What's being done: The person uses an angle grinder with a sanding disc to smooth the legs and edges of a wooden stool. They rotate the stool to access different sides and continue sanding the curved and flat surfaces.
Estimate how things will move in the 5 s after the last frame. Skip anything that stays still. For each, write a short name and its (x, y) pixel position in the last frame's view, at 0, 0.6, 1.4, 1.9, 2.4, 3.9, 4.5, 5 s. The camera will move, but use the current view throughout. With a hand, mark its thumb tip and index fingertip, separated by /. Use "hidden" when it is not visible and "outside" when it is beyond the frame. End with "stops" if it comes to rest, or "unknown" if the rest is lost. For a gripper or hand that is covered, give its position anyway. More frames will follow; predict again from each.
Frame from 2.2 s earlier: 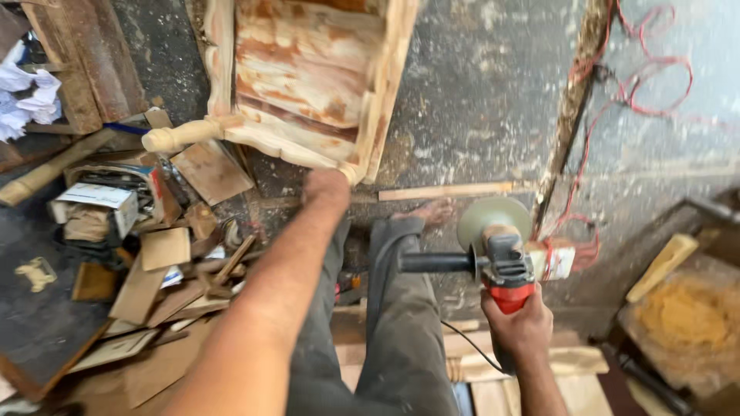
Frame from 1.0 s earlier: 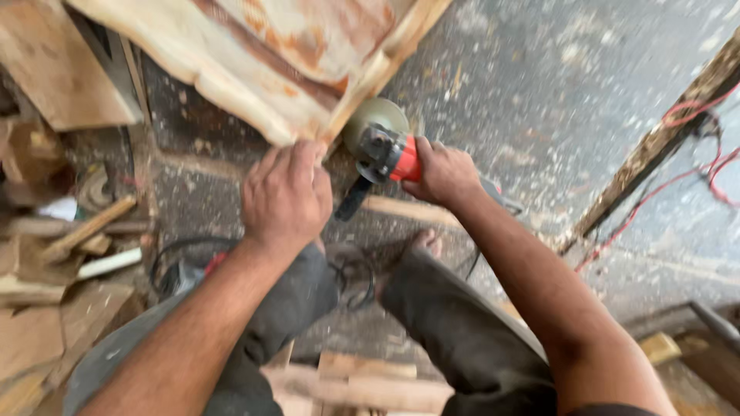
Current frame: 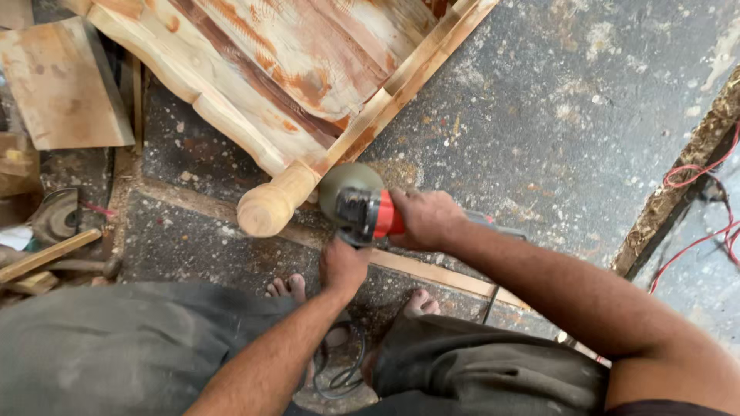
red angle grinder with sanding disc: (372, 213) (410, 192) (522, 79) (529, 70) (529, 56) (564, 51) (519, 123) (406, 212)
left hand: (373, 245)/(361, 241) (407, 221)/(395, 222) (478, 120)/(468, 119) (474, 114)/(465, 112) (488, 101)/(476, 98) (508, 73)/(501, 84) (468, 134)/(467, 142) (399, 237)/(378, 229)
right hand: (396, 242)/(398, 201) (433, 220)/(437, 170) (520, 127)/(549, 102) (529, 118)/(554, 88) (539, 106)/(566, 76) (572, 98)/(593, 61) (522, 158)/(545, 127) (429, 242)/(445, 203)

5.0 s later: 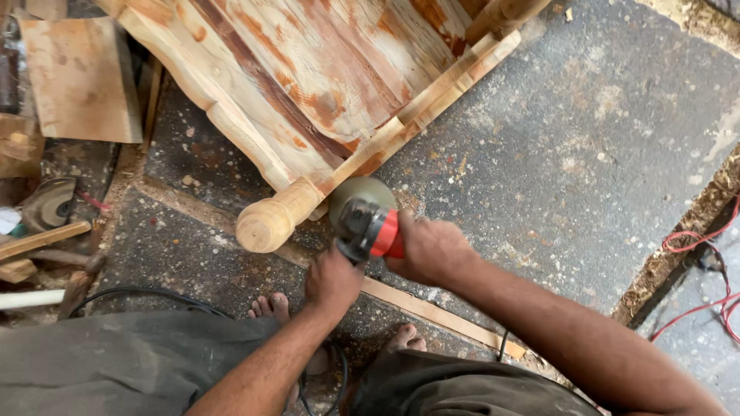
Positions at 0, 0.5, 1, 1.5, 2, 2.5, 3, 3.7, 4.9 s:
wooden stool: (318, 64) (318, 64) (318, 64) (318, 64) (318, 64) (332, 56) (388, 42) (369, 85) (369, 85)
red angle grinder with sanding disc: (375, 229) (360, 241) (373, 236) (411, 204) (444, 177) (582, 216) (615, 324) (353, 237) (510, 252)
left hand: (365, 255)/(345, 245) (352, 275)/(337, 264) (358, 271)/(344, 260) (387, 233)/(372, 227) (401, 202)/(394, 195) (327, 219)/(316, 151) (531, 236)/(517, 210) (340, 270)/(321, 252) (464, 258)/(458, 257)
right hand: (395, 260)/(414, 223) (378, 277)/(396, 233) (389, 273)/(408, 233) (421, 239)/(444, 206) (455, 215)/(477, 186) (561, 244)/(596, 235) (582, 326)/(616, 325) (367, 267)/(379, 223) (500, 283)/(521, 264)

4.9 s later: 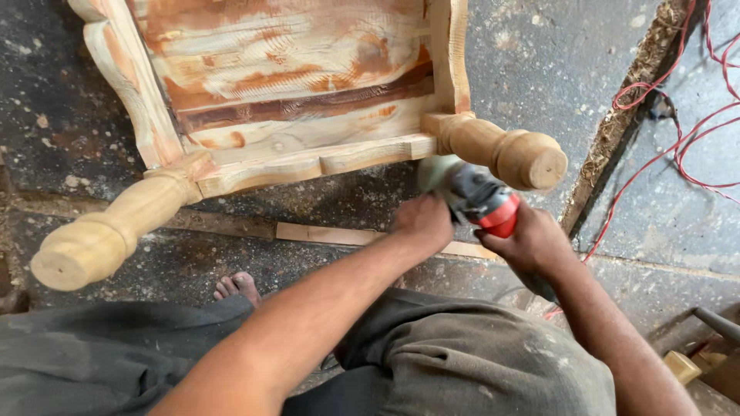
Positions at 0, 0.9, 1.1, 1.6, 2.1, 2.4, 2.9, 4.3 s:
wooden stool: (289, 69) (311, 60) (314, 69) (210, 37) (238, 61) (262, 84) (272, 93) (406, 3)
red angle grinder with sanding disc: (486, 201) (632, 248) (632, 261) (626, 229) (422, 213) (296, 229) (296, 226) (465, 190)
left hand: (439, 219)/(435, 218) (168, 130)/(154, 41) (39, 62)/(33, 31) (108, 200)/(79, 179) (127, 218)/(106, 196) (124, 215)/(116, 197) (130, 241)/(133, 226) (464, 249)/(468, 206)
right hand: (479, 237)/(500, 211) (590, 261)/(611, 255) (587, 266)/(609, 261) (586, 246)/(614, 239) (427, 245)/(440, 212) (328, 249)/(323, 213) (325, 250)/(318, 211) (459, 225)/(486, 198)

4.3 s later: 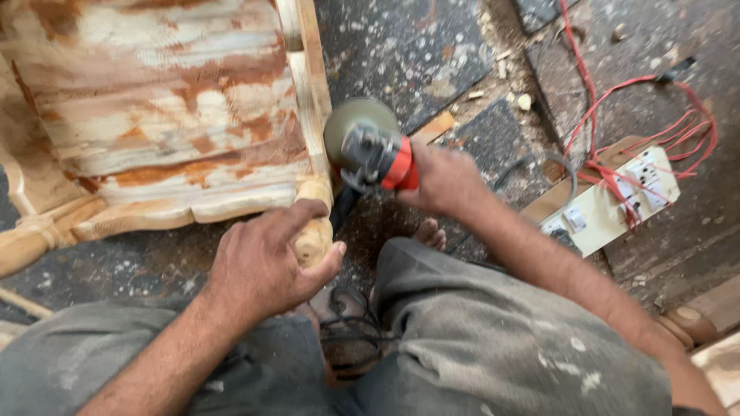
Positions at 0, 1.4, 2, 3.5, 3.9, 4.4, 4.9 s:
wooden stool: (162, 98) (116, 146) (70, 91) (145, 28) (159, 50) (149, 60) (136, 23)
red angle grinder with sanding disc: (382, 159) (422, 70) (366, 157) outside outside (406, 151) outside
left hand: (335, 251)/(321, 207) (287, 285)/(267, 249) (293, 233)/(272, 217) (335, 228)/(317, 205) (337, 230)/(317, 208) (336, 234)/(311, 212) (331, 226)/(309, 203)
right hand: (401, 195)/(413, 148) (451, 113)/(470, 51) (407, 170)/(388, 128) outside outside (440, 173)/(428, 119) (452, 14)/outside

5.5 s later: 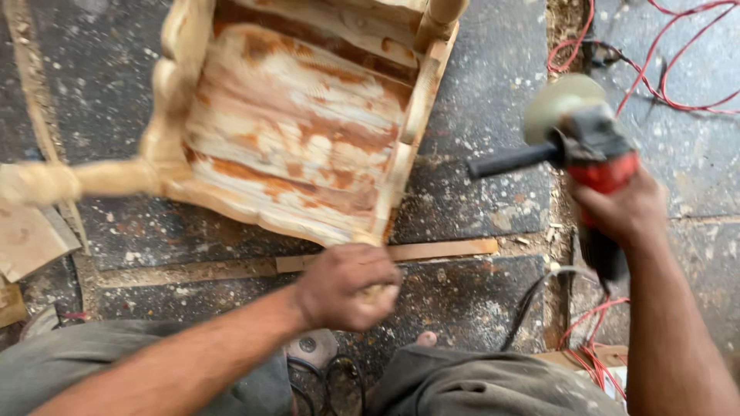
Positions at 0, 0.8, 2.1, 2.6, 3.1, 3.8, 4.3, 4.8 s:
wooden stool: (295, 121) (263, 95) (276, 128) (269, 141) (258, 140) (268, 135) (267, 137) (279, 128)
red angle grinder with sanding disc: (597, 156) (447, 230) (483, 198) (344, 226) (315, 217) (324, 224) (318, 223) (339, 194)
left hand: (390, 285)/(392, 280) (469, 55)/(455, 58) (201, 216)/(186, 196) (206, 209)/(188, 194) (212, 209)/(198, 189) (218, 199)/(203, 184) (202, 197)/(182, 189) (222, 192)/(212, 173)
right hand: (574, 186)/(604, 164) (458, 261)/(469, 234) (478, 224)/(493, 196) (365, 256)/(377, 216) (331, 246)/(341, 207) (340, 254)/(346, 212) (340, 247)/(352, 214) (356, 224)/(367, 187)

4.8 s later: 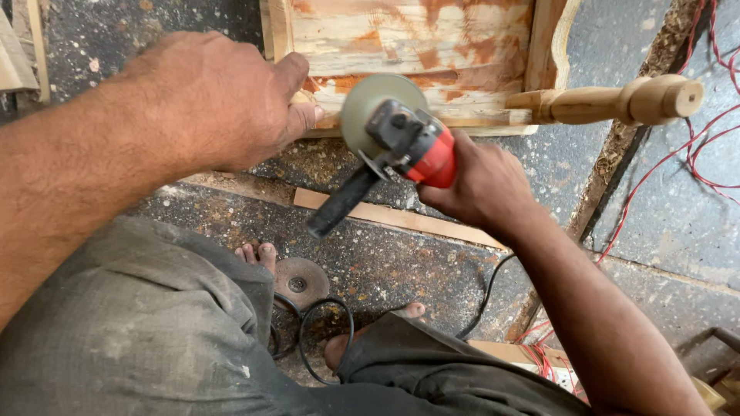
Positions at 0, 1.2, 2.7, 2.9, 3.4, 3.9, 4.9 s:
wooden stool: (410, 46) (379, 20) (397, 63) stops
red angle grinder with sanding disc: (416, 147) (442, 144) (417, 179) (405, 176) (397, 167) (431, 167) (424, 159)
left hand: (300, 112)/(281, 70) (326, 134)/(290, 105) (395, 206)/(384, 203) (380, 207)/(365, 201) (383, 197)/(368, 194) (407, 193)/(395, 186) (407, 188)/(393, 188)
right hand: (428, 193)/(449, 149) (461, 190)/(482, 148) (432, 216)/(460, 175) (416, 210)/(433, 159) (418, 205)/(442, 167) (442, 208)/(473, 165) (441, 193)/(466, 159)

